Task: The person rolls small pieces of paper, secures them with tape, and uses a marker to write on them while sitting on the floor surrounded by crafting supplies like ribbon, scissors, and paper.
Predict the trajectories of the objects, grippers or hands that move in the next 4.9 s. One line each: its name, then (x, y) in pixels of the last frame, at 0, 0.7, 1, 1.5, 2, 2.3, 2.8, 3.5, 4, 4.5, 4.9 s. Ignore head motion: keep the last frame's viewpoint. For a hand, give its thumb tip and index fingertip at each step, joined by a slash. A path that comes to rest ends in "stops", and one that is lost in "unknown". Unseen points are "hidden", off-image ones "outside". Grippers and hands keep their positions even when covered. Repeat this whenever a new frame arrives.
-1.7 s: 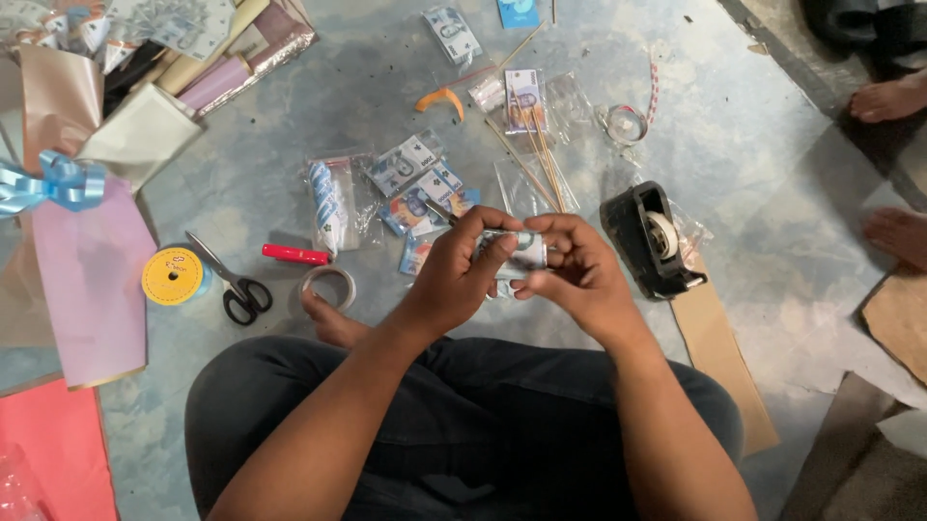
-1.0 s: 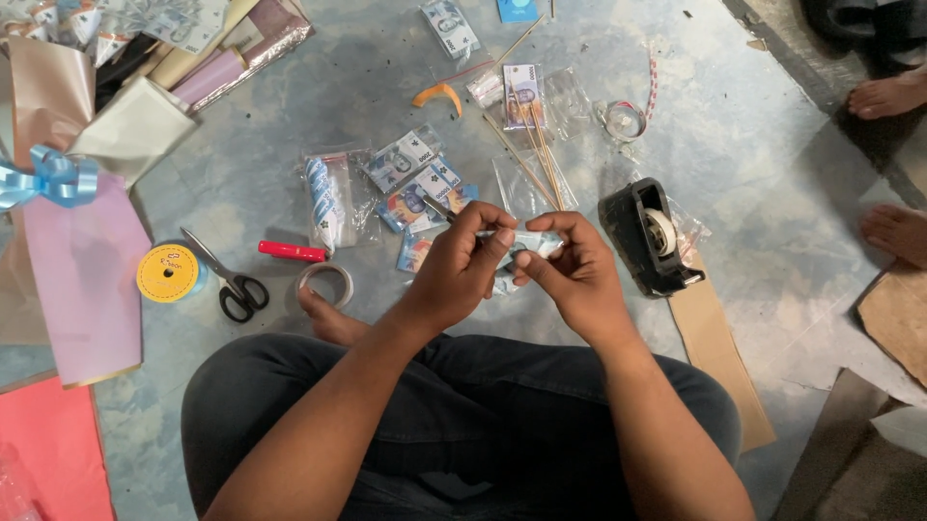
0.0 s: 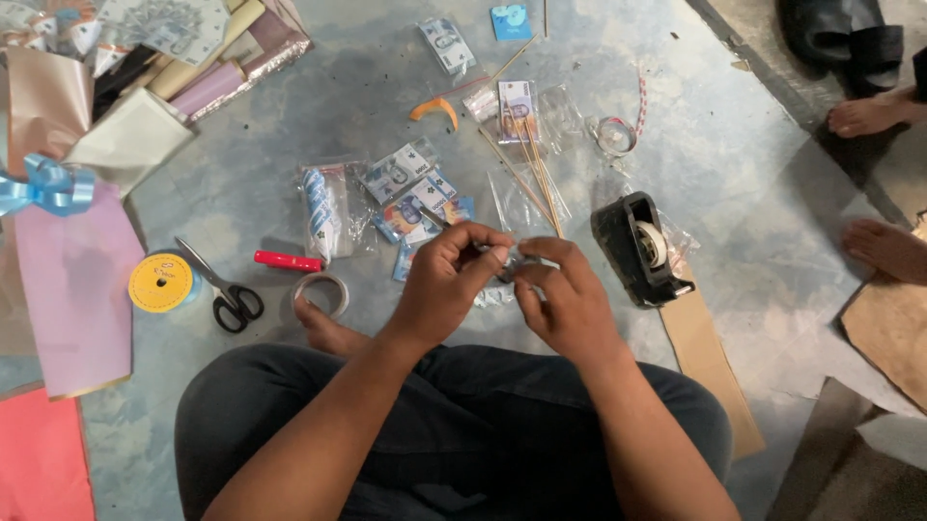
grey paper banknote: (510, 263) (507, 286) (497, 293) (489, 286) (471, 260) (469, 272) (446, 256) (448, 275) (448, 280) (455, 286) (465, 282)
left hand: (503, 246)/(509, 240) (499, 265)/(505, 253) (493, 275)/(493, 254) (491, 271)/(484, 246) (484, 251)/(484, 237) (484, 253)/(490, 235) (456, 237)/(461, 217) (466, 245)/(474, 227) (464, 241)/(482, 222) (468, 254)/(490, 233) (468, 240)/(489, 224)
right hand: (516, 271)/(514, 272) (672, 278)/(681, 280) (678, 281)/(681, 283) (689, 292)/(691, 297) (687, 305)/(687, 308) (686, 311)/(696, 316) (567, 240)/(569, 232) (466, 264)/(468, 229) (484, 270)/(498, 242) (465, 280)/(485, 260) (479, 270)/(489, 261)

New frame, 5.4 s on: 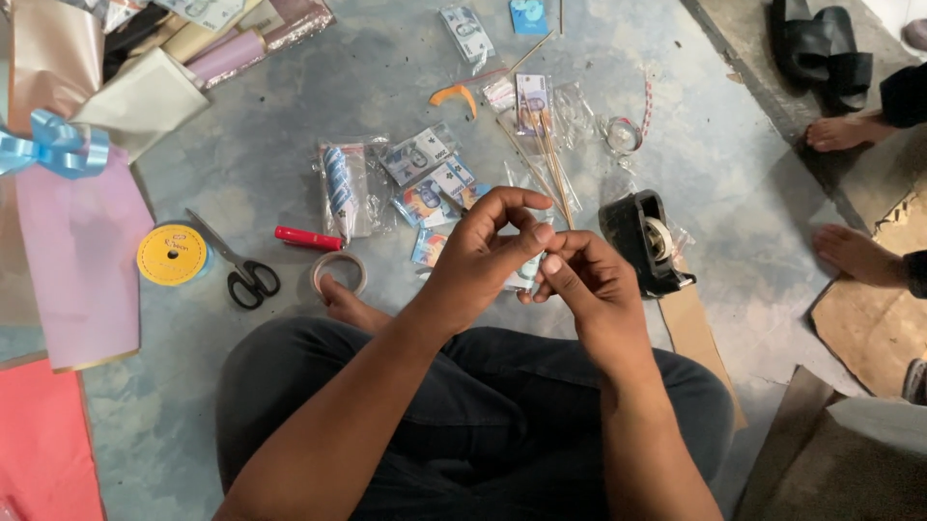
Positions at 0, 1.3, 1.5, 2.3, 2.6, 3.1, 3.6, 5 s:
grey paper banknote: (527, 268) (544, 231) (537, 224) (555, 279) (559, 276) (535, 278) hidden hidden
grey paper banknote: (416, 155) (416, 155) (416, 155) (416, 155) (416, 155) (416, 155) (435, 144) (580, 318)
stack of rolled banknote cones: (505, 283) (505, 283) (505, 283) (501, 282) (499, 279) (494, 282) (475, 296) hidden
left hand: (542, 224)/(543, 204) (526, 234)/(536, 209) (512, 231)/(511, 189) (474, 281)/(484, 267) (468, 281)/(477, 268) (468, 279)/(482, 260) (410, 169)/(409, 151) (561, 292)/(555, 266)
right hand: (548, 258)/(543, 249) (555, 275)/(589, 205) (538, 242)/(554, 222) (543, 292)/(562, 272) (546, 279)/(575, 267) (518, 265)/(541, 283) (516, 281)/(537, 288) (578, 281)/(586, 252)

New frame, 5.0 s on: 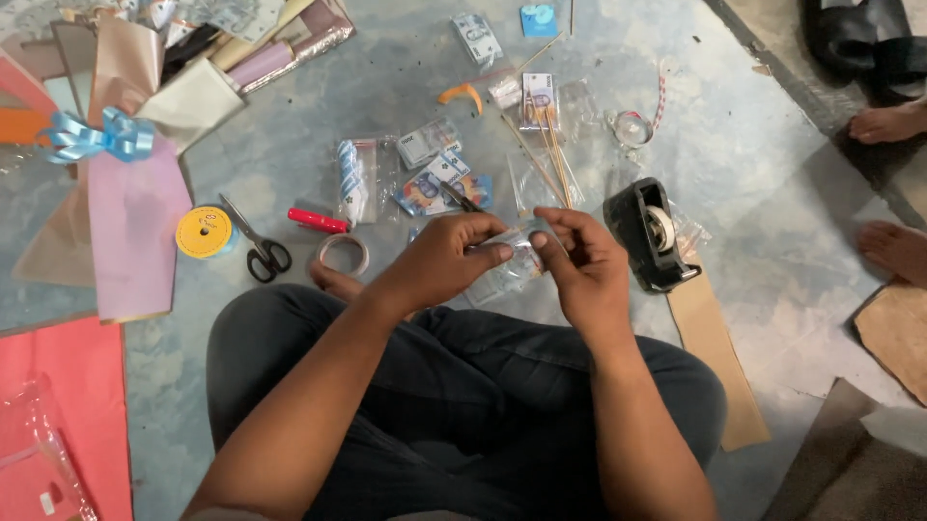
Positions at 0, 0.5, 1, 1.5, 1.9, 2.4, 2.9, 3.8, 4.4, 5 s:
grey paper banknote: (510, 260) (496, 247) (508, 245) (521, 254) (514, 252) (505, 252) (504, 264) (515, 274) (512, 263) (495, 265)
left hand: (511, 248)/(514, 227) (490, 222)/(496, 206) (484, 223)/(499, 219) (496, 233)/(509, 221) (503, 234)/(515, 227) (492, 224)/(505, 228) (494, 226)/(506, 236) (499, 253)/(504, 246) (491, 240)/(488, 239) (470, 240)/(470, 237)
right hand: (532, 240)/(540, 212) (536, 235)/(525, 232) (531, 238)/(543, 234) (539, 254)/(539, 217) (533, 250)/(521, 238) (519, 254)/(506, 243) (511, 266)/(500, 253) (517, 260)/(517, 253) (609, 239)/(619, 220) (684, 265)/(685, 270)

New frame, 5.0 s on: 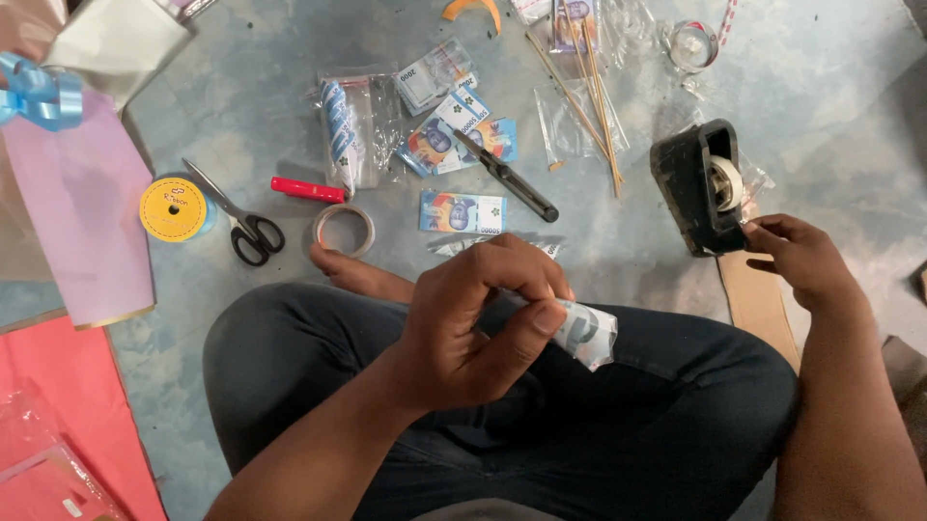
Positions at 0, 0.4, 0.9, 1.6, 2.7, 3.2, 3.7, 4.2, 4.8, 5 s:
grey paper banknote: (579, 330) (574, 334) outside outside outside (632, 233) (650, 187) (611, 180) hidden hidden
stack of rolled banknote cones: (492, 245) (492, 245) (492, 245) (492, 245) hidden (526, 253) (549, 204) (576, 204) (343, 84) (309, 101)
left hand: (549, 306)/(545, 296) (550, 318)/(544, 308) (634, 495)/(621, 478) outside outside (498, 251)/(515, 223) (530, 239)/(536, 193) (552, 237)/(565, 192) (350, 129)/(342, 91) (330, 127)/(303, 105)
right hand: (746, 227)/(744, 231) (767, 248)/(762, 251) (827, 276)/(802, 274) outside outside (643, 234)/(630, 227) (673, 181)/(664, 169) (629, 161)/(608, 156) (439, 114)/(455, 102) (478, 190)/(479, 174)

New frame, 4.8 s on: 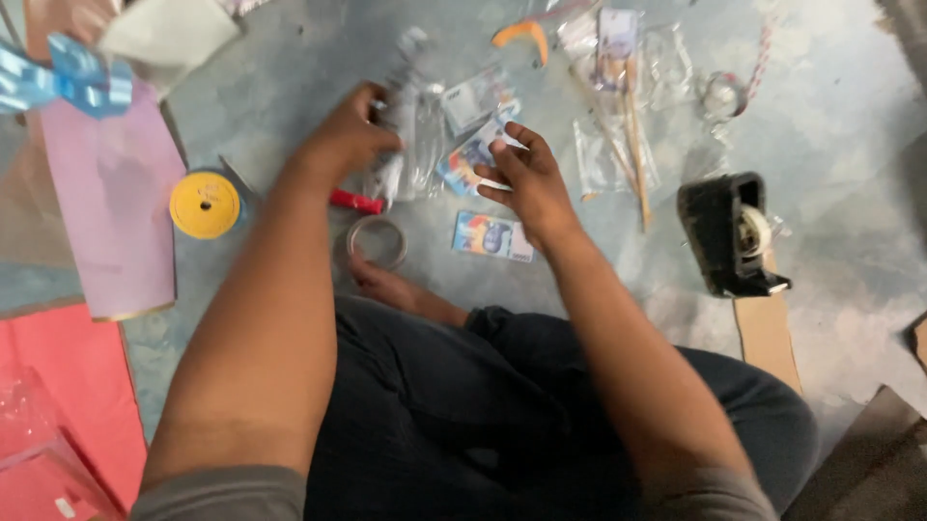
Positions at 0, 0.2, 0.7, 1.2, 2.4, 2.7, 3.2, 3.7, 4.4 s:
stack of rolled banknote cones: (398, 98) (353, 108) (352, 121) (370, 162) (404, 128) stops
grey paper banknote: (479, 98) (479, 98) (472, 98) (486, 95) (650, 265) (652, 255) (651, 238) (669, 250) (678, 275)
left hand: (399, 143)/(394, 104) (372, 137)/(347, 112) (356, 96)/(320, 85) (382, 70)/(352, 54) (662, 252)/(660, 233) (680, 222)/(672, 209) (669, 219)/(673, 184) (668, 211)/(680, 203) (694, 253)/(703, 241)
right hand: (499, 141)/(506, 127) (522, 215)/(521, 199) (494, 99)/(501, 82) (495, 98)/(528, 76) (681, 228)/(697, 203) (707, 216)/(699, 221) (674, 240)/(697, 223) (707, 241)/(701, 252) (698, 262)/(682, 240)

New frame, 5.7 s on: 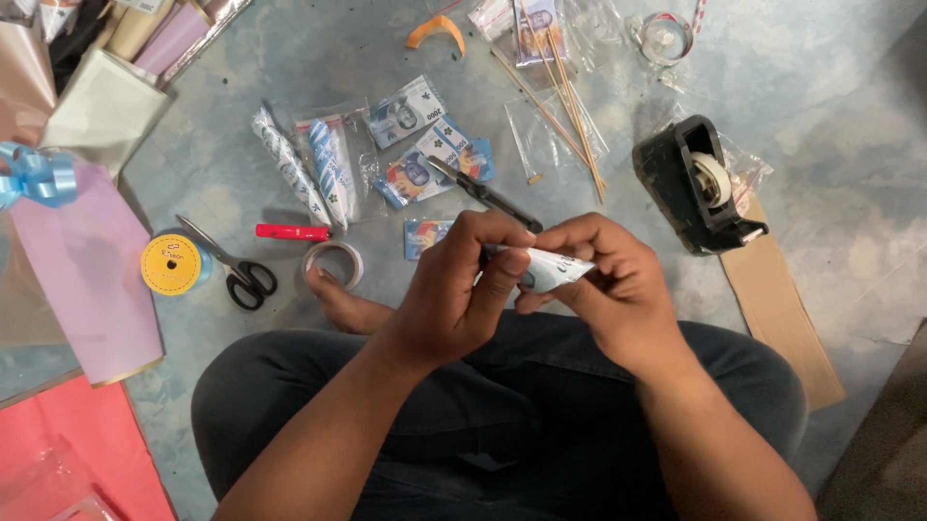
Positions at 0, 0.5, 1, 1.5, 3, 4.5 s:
grey paper banknote: (545, 269) (539, 281) (539, 306) (513, 320) (527, 421) (521, 466)
left hand: (512, 251)/(528, 237) (505, 254)/(517, 239) (520, 279)/(533, 272) (482, 308)/(488, 298) (504, 403)/(510, 409) (490, 456)/(499, 439)
right hand: (543, 280)/(537, 244) (539, 273)/(538, 245) (559, 306)/(545, 285) (761, 190)/(770, 194) (720, 258)/(722, 262) (556, 421)/(560, 410)

